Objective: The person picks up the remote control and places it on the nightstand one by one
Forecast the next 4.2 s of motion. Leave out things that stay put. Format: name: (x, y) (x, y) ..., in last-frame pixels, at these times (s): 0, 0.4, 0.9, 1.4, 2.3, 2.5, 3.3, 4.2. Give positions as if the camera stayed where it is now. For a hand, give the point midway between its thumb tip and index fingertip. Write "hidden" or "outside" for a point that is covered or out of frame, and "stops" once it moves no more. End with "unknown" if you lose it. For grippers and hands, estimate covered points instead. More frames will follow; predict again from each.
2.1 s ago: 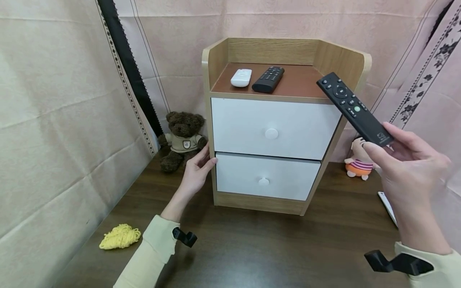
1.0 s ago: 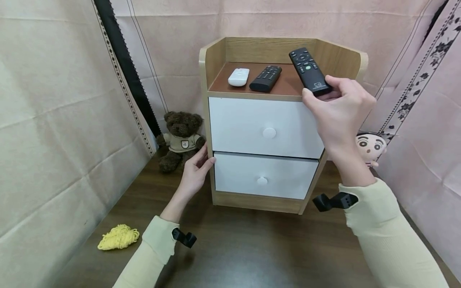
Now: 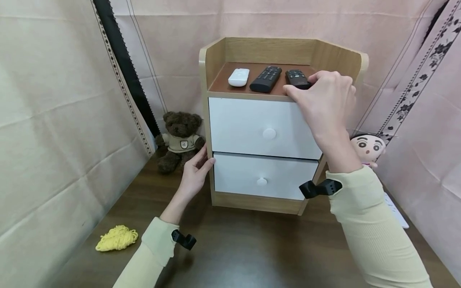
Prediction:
right hand: (294, 84) (290, 83) (294, 82) (347, 96) (404, 189) (401, 203) (408, 222) (403, 225)

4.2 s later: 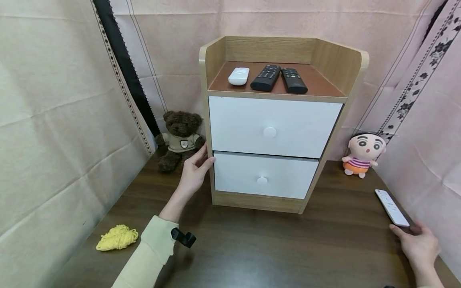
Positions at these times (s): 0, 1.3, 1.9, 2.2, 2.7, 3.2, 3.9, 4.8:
long white remote control: (392, 208) (391, 207) (392, 208) (390, 207) (388, 210) (384, 200) (387, 172) (391, 147)
right hand: (404, 224) (400, 220) (400, 221) (400, 219) (400, 218) (398, 215) (404, 189) (413, 167)

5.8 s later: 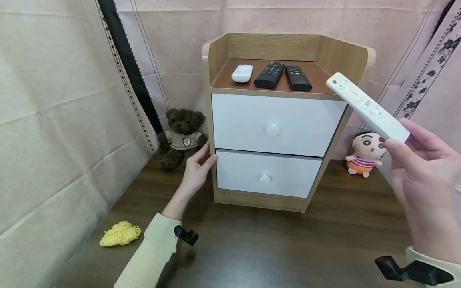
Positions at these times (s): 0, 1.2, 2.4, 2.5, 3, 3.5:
long white remote control: (367, 108) (333, 66) (324, 76) (324, 76) (320, 77) (320, 78)
right hand: (389, 130) (341, 76) (325, 78) (323, 79) stops

